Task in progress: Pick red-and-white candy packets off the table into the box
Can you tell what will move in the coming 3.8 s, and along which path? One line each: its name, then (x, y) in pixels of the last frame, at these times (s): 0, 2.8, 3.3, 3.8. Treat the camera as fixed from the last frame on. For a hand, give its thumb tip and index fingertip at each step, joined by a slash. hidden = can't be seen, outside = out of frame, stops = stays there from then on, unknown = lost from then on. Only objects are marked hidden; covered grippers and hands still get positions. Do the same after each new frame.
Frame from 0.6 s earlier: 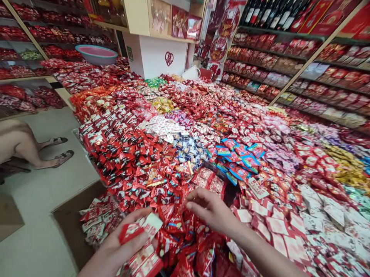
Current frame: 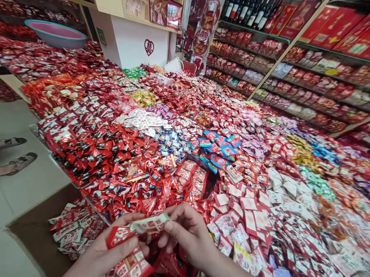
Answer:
bunch of red-and-white candy packets: (128, 252) hidden hidden (141, 213)
right hand: (167, 225)/(171, 225) (213, 166)/(211, 171) (209, 171)/(208, 174) (150, 241)/(148, 238)

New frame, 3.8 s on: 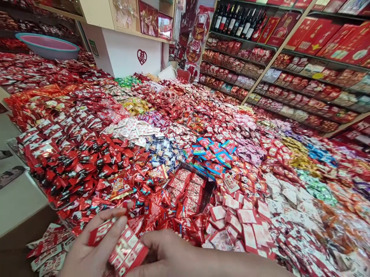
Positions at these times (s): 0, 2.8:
bunch of red-and-white candy packets: (120, 245) (100, 263)
left hand: (129, 215)/(124, 209) (119, 239)/(122, 218)
right hand: outside/(127, 276) (181, 196)/(180, 197)

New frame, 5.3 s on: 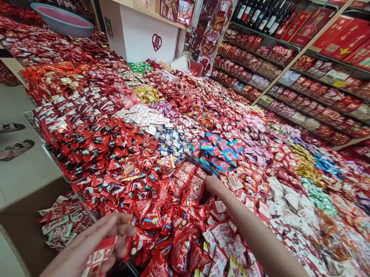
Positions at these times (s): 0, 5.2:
bunch of red-and-white candy packets: (99, 258) (15, 253)
left hand: (123, 218)/(132, 218) (25, 249)/(46, 236)
right hand: (211, 184)/(208, 184) outside

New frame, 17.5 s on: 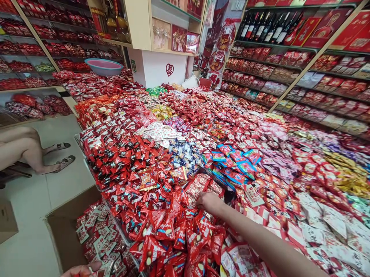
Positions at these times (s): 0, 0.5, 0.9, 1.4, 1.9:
bunch of red-and-white candy packets: hidden hidden hidden (79, 227) (97, 232)
red-and-white candy packet: hidden hidden hidden (121, 228) (120, 245)
right hand: (200, 205)/(198, 208) (201, 197)/(198, 199) (150, 236)/(152, 218) (124, 224)/(125, 232) (134, 249)/(114, 244)

